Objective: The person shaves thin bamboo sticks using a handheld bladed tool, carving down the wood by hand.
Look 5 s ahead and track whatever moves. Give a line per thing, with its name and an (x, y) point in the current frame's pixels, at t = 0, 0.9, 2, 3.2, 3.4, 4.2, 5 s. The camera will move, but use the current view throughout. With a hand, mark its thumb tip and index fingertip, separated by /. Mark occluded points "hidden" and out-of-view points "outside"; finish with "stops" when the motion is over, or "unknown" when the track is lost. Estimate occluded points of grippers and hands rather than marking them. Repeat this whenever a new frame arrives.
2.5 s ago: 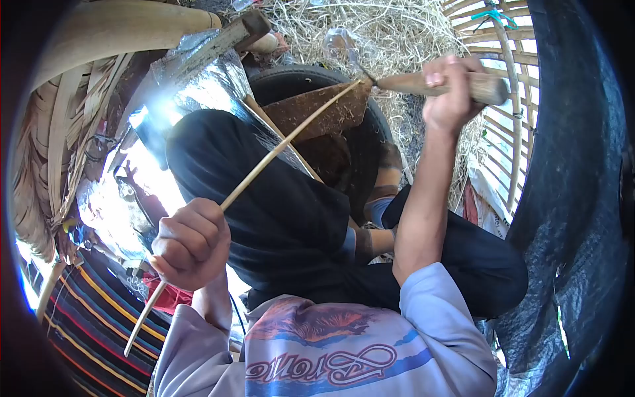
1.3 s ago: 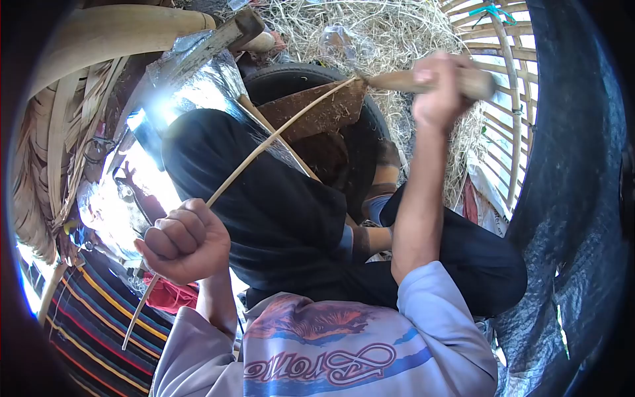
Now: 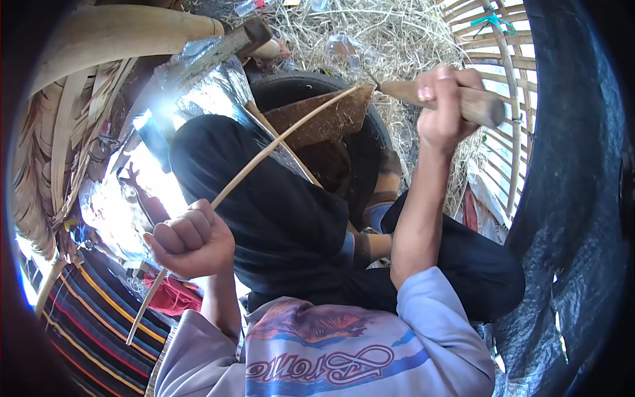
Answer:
thin bamboo stick: (228, 189) (222, 211) (228, 210) (219, 212) (220, 211) (219, 206) (216, 205)
wooden-handled bladed tool: (425, 94) (435, 108) (396, 114) (404, 124) (409, 119) (432, 126) (432, 127)
left hand: (142, 234)/(181, 252) (132, 262)/(175, 272) (148, 261)/(186, 269) (143, 249)/(179, 259) (146, 247)/(179, 260) (144, 247)/(177, 257) (148, 240)/(175, 251)
right hand: (442, 72)/(441, 78) (461, 80)/(463, 96) (400, 89)/(400, 107) (409, 98)/(409, 116) (407, 96)/(408, 113) (449, 98)/(444, 118) (442, 94)/(438, 116)

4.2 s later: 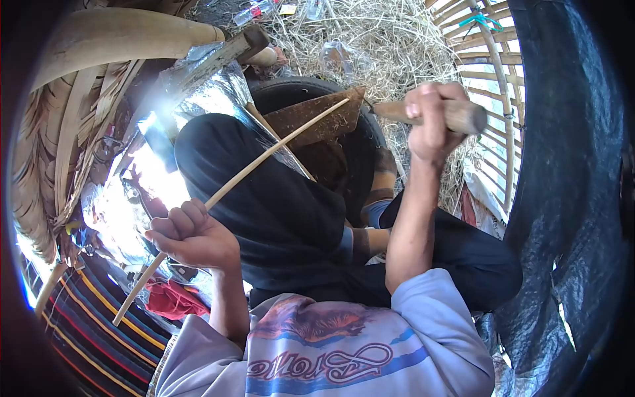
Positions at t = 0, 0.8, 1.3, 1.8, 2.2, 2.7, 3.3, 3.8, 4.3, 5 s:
thin bamboo stick: (220, 194) (218, 193) (217, 191) (219, 189) (225, 185) stops
wooden-handled bladed tool: (413, 112) (413, 113) (398, 111) (398, 111) (403, 105) (414, 104) (396, 106) (411, 107) (414, 104) (402, 107)
left hand: (148, 230)/(179, 241) (152, 224)/(178, 236) (152, 220)/(160, 194) (159, 211)/(175, 215) (170, 200)/(180, 218) (175, 198)/(178, 216) (175, 197)/(175, 214) (176, 197)/(172, 215) stops
right hand: (426, 86)/(424, 104) (420, 82)/(419, 103) (397, 84)/(396, 97) (403, 84)/(403, 101) (409, 82)/(408, 98) (429, 78)/(427, 96) (396, 85)/(398, 103) (426, 85)/(425, 98) (432, 84)/(431, 96) (411, 83)/(412, 95)

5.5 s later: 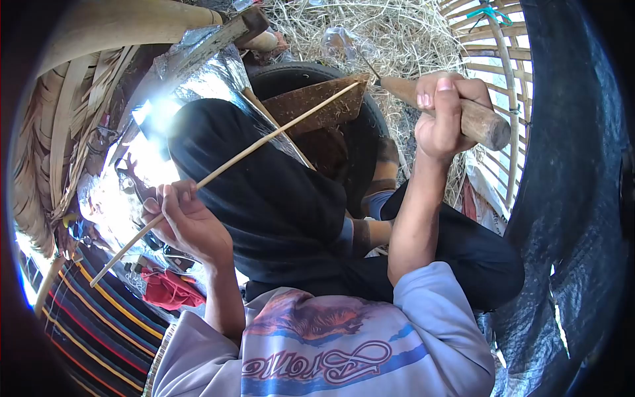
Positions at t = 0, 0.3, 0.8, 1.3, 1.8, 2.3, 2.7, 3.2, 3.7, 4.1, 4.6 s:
thin bamboo stick: (215, 174) (214, 174) (215, 173) (217, 171) (218, 156) (213, 161) (213, 164) (215, 165) (217, 166) stops
wooden-handled bladed tool: (425, 98) (400, 98) (415, 98) (408, 93) (435, 90) (415, 88) (410, 90) (406, 92) (403, 93) (406, 94) (426, 96)
left hand: (166, 189)/(159, 206) (168, 189)/(160, 207) (166, 191)/(161, 209) (141, 215)/(154, 204) (121, 220)/(151, 195) (119, 229)/(146, 206) (123, 226)/(151, 208) unknown
right hand: (445, 77)/(440, 94) (401, 73)/(401, 89) (430, 74)/(424, 97) (419, 68)/(417, 78) (456, 65)/(456, 78) (416, 67)/(416, 81) (415, 68)/(415, 80) (415, 68)/(415, 80) (408, 69)/(409, 84) (417, 73)/(414, 84) (446, 75)/(445, 88)

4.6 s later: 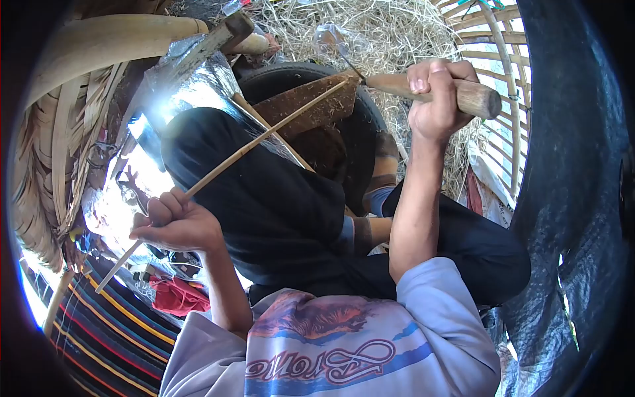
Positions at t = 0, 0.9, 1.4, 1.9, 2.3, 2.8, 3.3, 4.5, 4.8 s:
wooden-handled bladed tool: (413, 87) (401, 90) (398, 91) (414, 91) (412, 93) (404, 92) (388, 93) (401, 95) (409, 95)
left hand: (129, 239)/(155, 223) (142, 201)/(147, 213) (148, 200)/(146, 213) (152, 200)/(148, 215) (150, 201)/(146, 214) (147, 198)/(138, 213) (148, 197)/(137, 211) (137, 242)/(137, 203) (137, 269)/(116, 216)
right hand: (433, 63)/(432, 77) (412, 64)/(411, 73) (406, 64)/(403, 77) (439, 66)/(437, 79) (426, 67)/(423, 79) (404, 66)/(404, 83) (381, 67)/(385, 79) (406, 71)/(407, 85) (420, 70)/(423, 85)

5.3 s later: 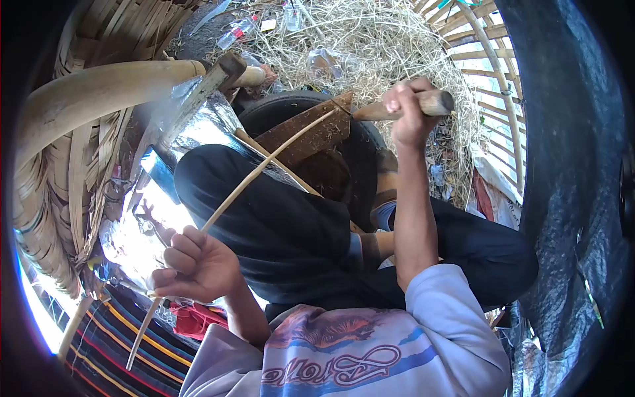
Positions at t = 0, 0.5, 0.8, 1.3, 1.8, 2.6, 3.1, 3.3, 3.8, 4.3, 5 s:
thin bamboo stick: (218, 212) (242, 216) (243, 220) (241, 222) (240, 218) (237, 221) (236, 220) (237, 219) (239, 215) (238, 212) (255, 227)
wooden-handled bladed tool: (389, 108) (394, 111) (387, 115) (384, 117) (402, 119) (384, 118) (383, 115) (405, 115) (404, 111) (394, 112) (422, 101)
left hand: (154, 295)/(177, 273) (154, 298)/(194, 288) (161, 290)/(199, 288) (163, 283)/(195, 286) (164, 277)/(194, 280) (163, 273)/(194, 279) (162, 272)/(192, 280) (164, 271)/(192, 278) (163, 265)/(191, 275) (163, 262)/(191, 271) (175, 260)/(205, 259)
right hand: (400, 85)/(402, 97) (401, 91)/(408, 104) (395, 96)/(402, 109) (386, 100)/(390, 115) (409, 99)/(413, 114) (367, 103)/(375, 118) (373, 100)/(380, 114) (417, 91)/(417, 106) (418, 85)/(418, 97) (402, 89)/(408, 99) (437, 78)/(443, 90)

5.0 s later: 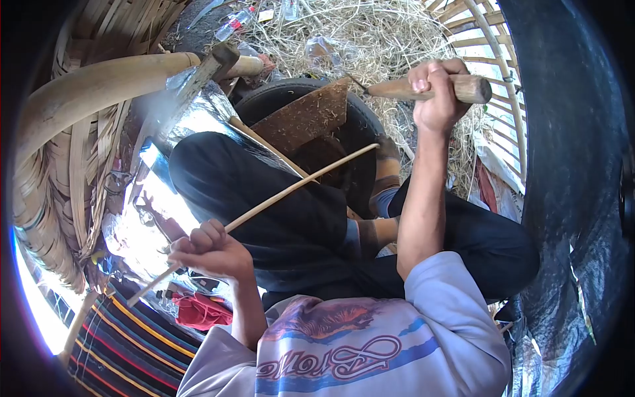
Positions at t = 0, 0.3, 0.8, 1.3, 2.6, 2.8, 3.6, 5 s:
thin bamboo stick: (246, 216) (186, 220) (200, 252) (219, 263) (223, 265) (222, 266) (220, 270) (258, 274)
wooden-handled bladed tool: (413, 88) (420, 83) (384, 116) (329, 129) (327, 135) (319, 127) (323, 136) (333, 129)
left hand: (169, 250)/(198, 248) (121, 326)/(147, 298) (152, 313)/(183, 294) (180, 317)/(207, 304) (204, 324)/(217, 304) unknown
right hand: (429, 65)/(435, 77) (446, 59)/(449, 70) (387, 74)/(393, 94) (314, 113)/(323, 126) (307, 117)/(323, 133) (297, 115)/(315, 127) (298, 126)/(314, 137) (336, 101)/(344, 117)

